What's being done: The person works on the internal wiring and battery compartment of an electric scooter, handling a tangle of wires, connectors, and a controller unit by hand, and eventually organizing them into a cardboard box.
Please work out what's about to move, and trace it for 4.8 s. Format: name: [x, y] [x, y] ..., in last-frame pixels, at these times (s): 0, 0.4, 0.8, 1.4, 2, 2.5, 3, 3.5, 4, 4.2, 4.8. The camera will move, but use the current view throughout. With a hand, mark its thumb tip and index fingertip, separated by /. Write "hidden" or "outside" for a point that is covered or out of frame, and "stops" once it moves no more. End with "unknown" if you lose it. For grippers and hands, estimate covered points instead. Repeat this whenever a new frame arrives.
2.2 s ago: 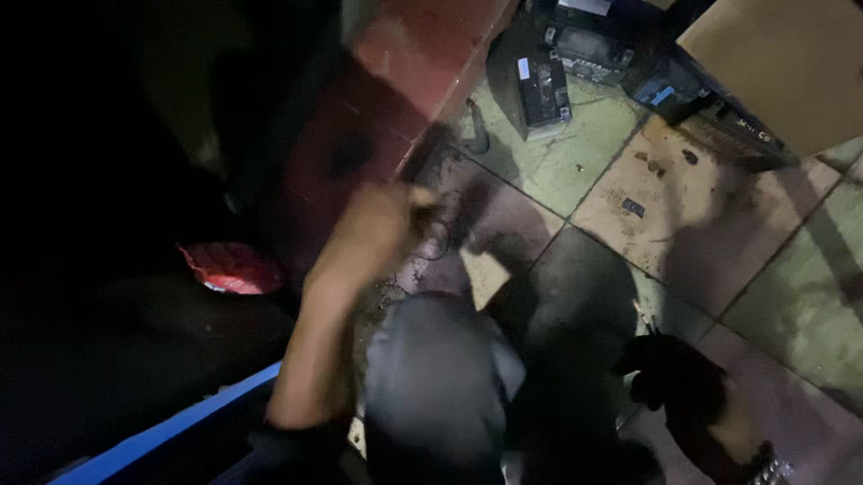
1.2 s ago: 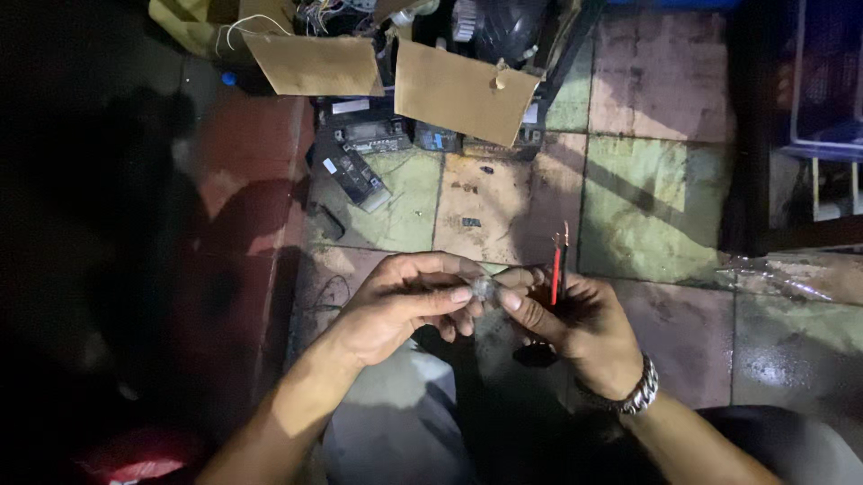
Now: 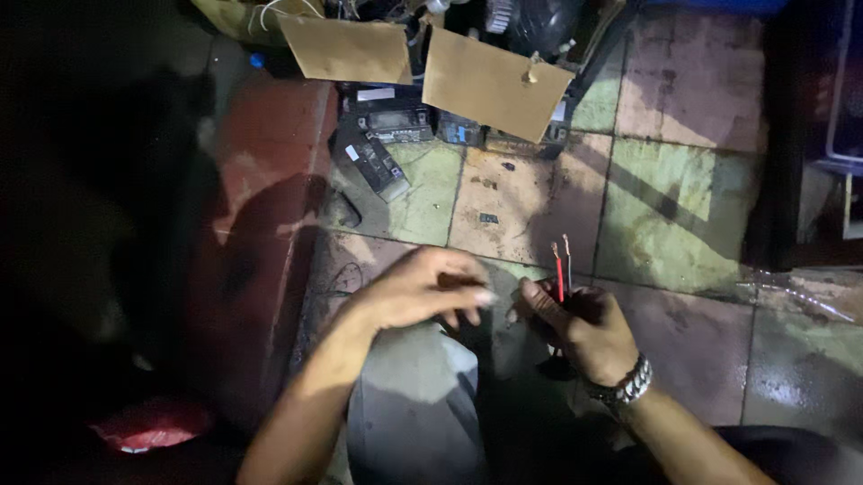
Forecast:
short red and black cable: [562, 279] [553, 268] [540, 263] [556, 211] [497, 161] [716, 318] [701, 389] [677, 409] [784, 382] [797, 373] [796, 427]
open brown cardboard box: [353, 38] [353, 38] outside outside [377, 191] [562, 302] [625, 303] stops
silver controller unit with wires: hidden hidden outside outside [337, 172] [506, 287] [597, 295] [611, 307] [627, 332] [632, 335] [657, 384]
silver controller unit with label: hidden hidden hidden hidden [390, 181] [542, 314] [644, 313] stops
tangle of multicolored wires: outside outside outside outside [354, 181] [541, 285] [655, 284] stops
left hand: [473, 295]/[474, 289] [383, 279]/[371, 273] [355, 5]/[379, 30] [339, 77]/[359, 85] [355, 303]/[363, 291] [451, 417]/[467, 388] [580, 316]/[596, 257] [594, 334]/[602, 262] [602, 357]/[613, 282] [597, 358]/[617, 286] [634, 401]/[688, 357]
right hand: [527, 291]/[521, 312] [531, 276]/[517, 310] [520, 275]/[521, 315] [537, 228]/[529, 247] [467, 205]/[482, 198] [680, 339]/[672, 323] [681, 387]/[686, 380] [658, 400]/[657, 382] [737, 356]/[748, 330] [741, 349]/[729, 328] [758, 407]/[756, 380]

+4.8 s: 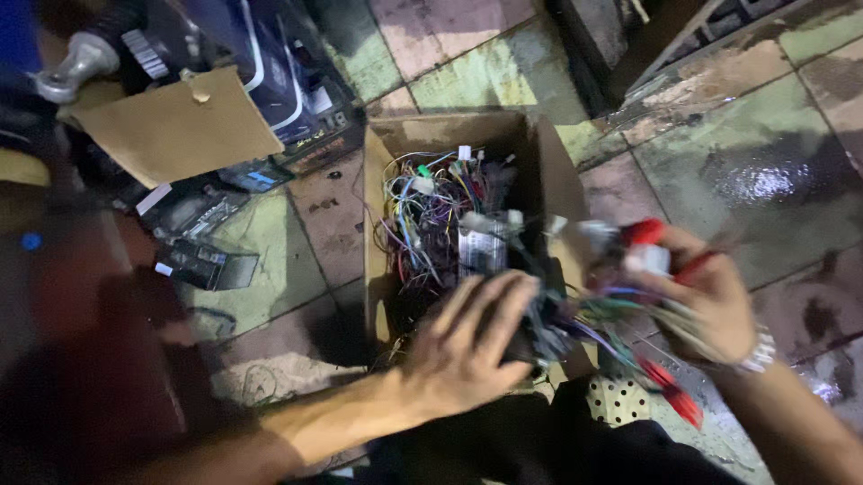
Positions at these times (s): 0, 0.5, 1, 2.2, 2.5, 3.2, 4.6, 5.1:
short red and black cable: [693, 265] [661, 269] [641, 271] [567, 309] [570, 304] [550, 303] [686, 441] [800, 459]
open brown cardboard box: [472, 249] [472, 249] [472, 249] [472, 249] [467, 247] [451, 242] [369, 218] [369, 218]
silver controller unit with wires: [523, 323] [731, 300] [648, 254] [649, 264] stops
silver controller unit with label: [480, 252] [480, 252] [480, 252] [482, 237] [419, 143] [483, 251] hidden hidden
tangle of multicolored wires: [431, 229] [431, 229] [431, 229] [433, 241] [455, 255] [445, 259] [710, 303] [678, 298]
left hand: [526, 350]/[525, 278] [584, 376]/[613, 332] [430, 341]/[437, 331] [469, 273]/[502, 233] [459, 189]/[447, 115] [498, 230]/[413, 185] [580, 274]/[571, 254] [542, 354]/[538, 320]
right hand: [647, 270]/[635, 239] [746, 288]/[757, 278] [623, 282]/[624, 259] [540, 322]/[563, 281] [548, 321]/[570, 273] [542, 318]/[564, 276] [661, 439]/[655, 409] [732, 357]/[779, 328]

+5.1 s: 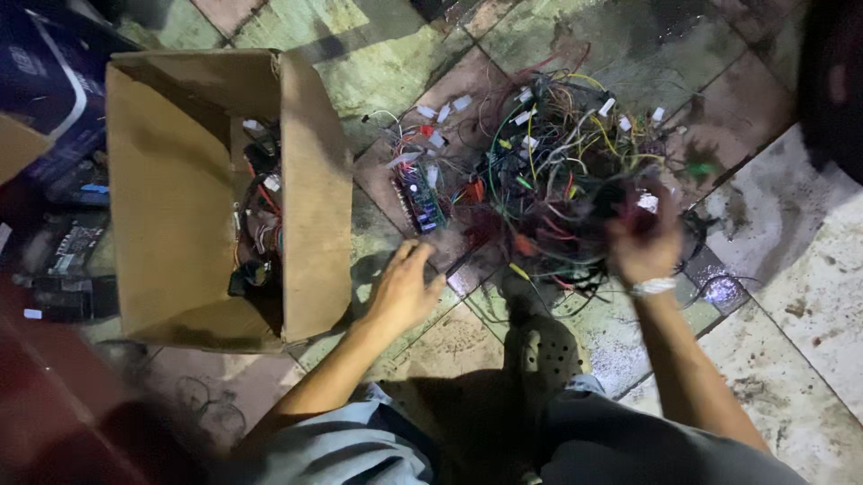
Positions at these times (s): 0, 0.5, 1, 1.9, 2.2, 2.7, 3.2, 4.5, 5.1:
short red and black cable: [692, 300] [802, 284] [784, 305] [754, 340] [702, 326] outside [703, 349] [628, 291] [654, 286]
tangle of multicolored wires: [566, 182] [634, 210] [629, 210] [568, 230] [575, 227] [571, 194] [578, 204] [535, 202] [542, 211]
left hand: [440, 277]/[429, 245] [430, 258]/[423, 243] [470, 268]/[471, 240] [485, 227]/[498, 198] [585, 229]/[569, 160] [458, 10]/outside [513, 159]/[519, 101] [580, 306]/[604, 282] [556, 255]/[554, 206]
right hand: [619, 223]/[655, 180] [730, 284]/[806, 266] [646, 273]/[728, 231] [707, 329]/[704, 309] [673, 319]/[691, 298] [826, 364]/outside [693, 374]/[715, 321] [624, 303]/[646, 262] [641, 303]/[672, 264]

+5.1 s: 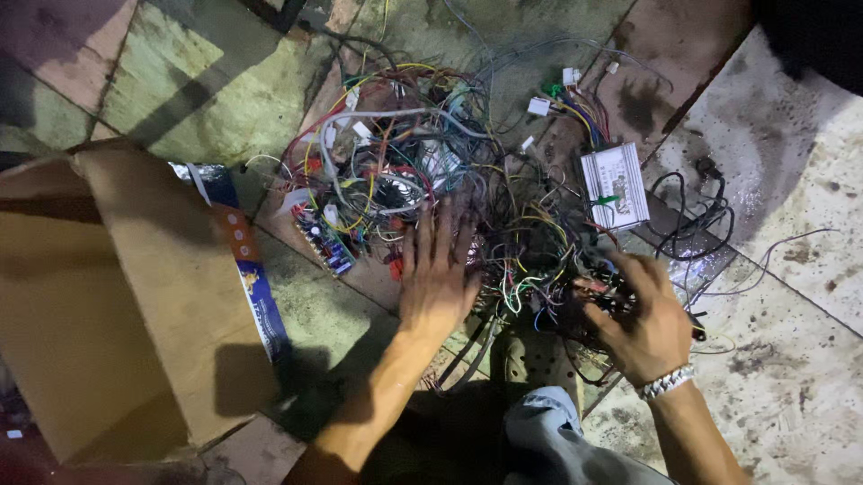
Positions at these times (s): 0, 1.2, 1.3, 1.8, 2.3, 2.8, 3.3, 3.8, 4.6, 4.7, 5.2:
short red and black cable: [596, 286] [484, 180] [476, 172] [429, 201] hidden hidden hidden hidden hidden hidden [256, 258]
open brown cardboard box: [128, 303] [128, 303] [128, 303] [128, 303] [128, 303] [128, 303] [128, 303] [128, 303] [128, 303] [128, 303] [175, 296]
tangle of multicolored wires: [479, 209] [474, 206] [479, 205] [470, 230] [509, 212] [531, 213] [541, 216] [537, 225] [522, 212] stops
green circuit board with connectors: [324, 238] [324, 238] [324, 238] [319, 245] [319, 280] [301, 286] [293, 288] [294, 298] stops
left hand: [485, 269]/[467, 217] [480, 274]/[464, 226] [476, 277]/[473, 231] [357, 255]/[294, 262] [346, 298]/[292, 292] [299, 318]/[306, 309] [324, 287]/[325, 285] [380, 272]/[381, 262] [560, 295]/[547, 241] [536, 293]/[534, 274] [240, 430]/[222, 383]
right hand: [585, 308]/[612, 255] [453, 212]/[479, 144] [475, 195]/[493, 156] [458, 204]/[451, 157] [442, 193]/[411, 169] [455, 165]/[439, 133] [484, 127]/[482, 110] [552, 290]/[541, 212] [588, 242]/[546, 189] [559, 234]/[522, 186] [254, 284]/[265, 246]

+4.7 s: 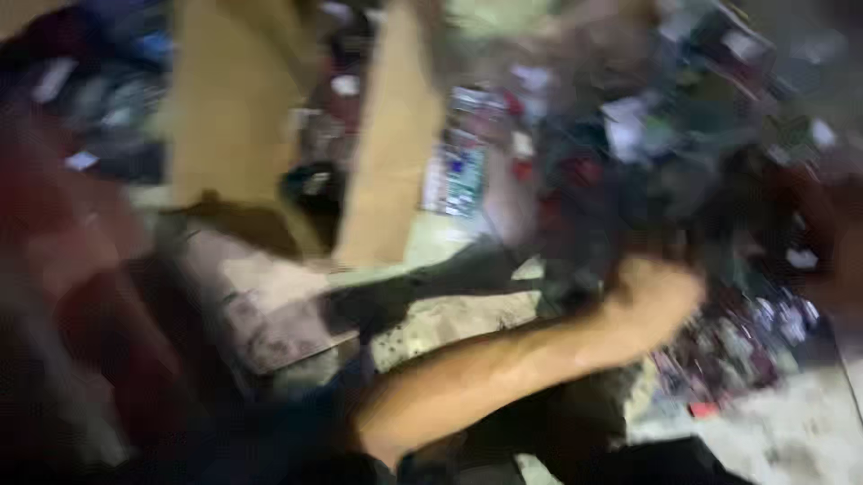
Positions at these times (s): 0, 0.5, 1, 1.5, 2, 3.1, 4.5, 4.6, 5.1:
short red and black cable: hidden [471, 126] [508, 171] [525, 168] [505, 168] [492, 170] stops
open brown cardboard box: [303, 128] [348, 119] [386, 162] [393, 170] [382, 166] [373, 167] stops
black wire harness with white connector: hidden [330, 126] [352, 172] [363, 172] [385, 164] [370, 149] [375, 167] [375, 167] [387, 174]
left hand: [678, 301]/[683, 285] [370, 273]/[376, 222] [453, 328]/[465, 276] [458, 303]/[447, 288] [429, 204]/[428, 196] [408, 168]/[394, 124] [405, 235]/[406, 223] [387, 210]/[389, 201] [400, 208]/[401, 204]
right hand: [763, 261]/[745, 201] [462, 149]/[477, 120] [501, 181]/[486, 132] [534, 178]/[506, 131] [501, 178]/[486, 123] [481, 179]/[468, 122] [491, 178]/[470, 121] [493, 179]/[469, 122] [505, 178]/[478, 134]

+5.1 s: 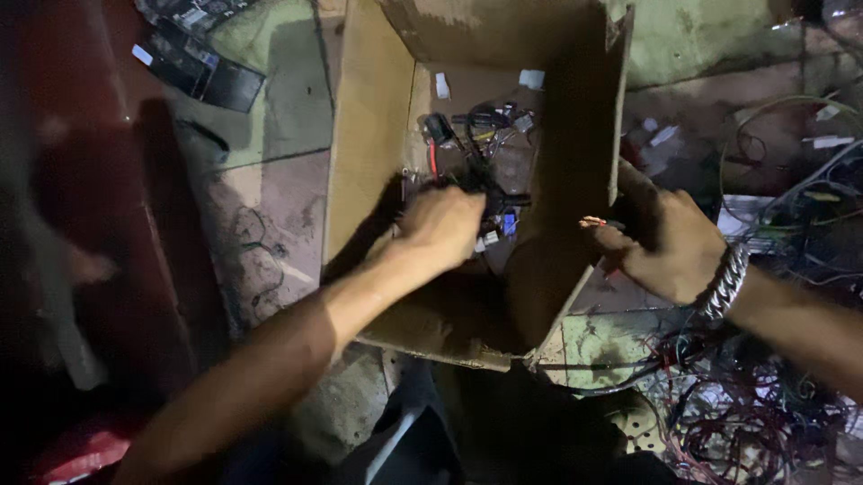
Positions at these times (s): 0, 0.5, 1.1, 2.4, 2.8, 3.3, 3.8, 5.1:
short red and black cable: [601, 222] [606, 225] [604, 222] [608, 299] [699, 435] [762, 456] [758, 466] [751, 453]
tangle of multicolored wires: [769, 337] [769, 337] [769, 337] [769, 337] [805, 351] [804, 347] [790, 343] [787, 351]
black wire harness with white connector: [461, 175] [443, 164] [451, 144] [478, 155] [481, 161] [528, 202] stops
left hand: [464, 215]/[465, 211] [464, 122]/[452, 96] [444, 211]/[435, 193] [439, 249]/[461, 211] [458, 236]/[460, 194] [597, 349]/[600, 309] [538, 416]/[560, 400] [725, 386]/[713, 349]
right hand: [611, 234]/[593, 177] [609, 231]/[600, 169] [608, 232]/[598, 173] [602, 302]/[610, 257] [714, 442]/[712, 394] [776, 463]/[778, 415] [765, 479]/[765, 419] [754, 467]/[761, 440]

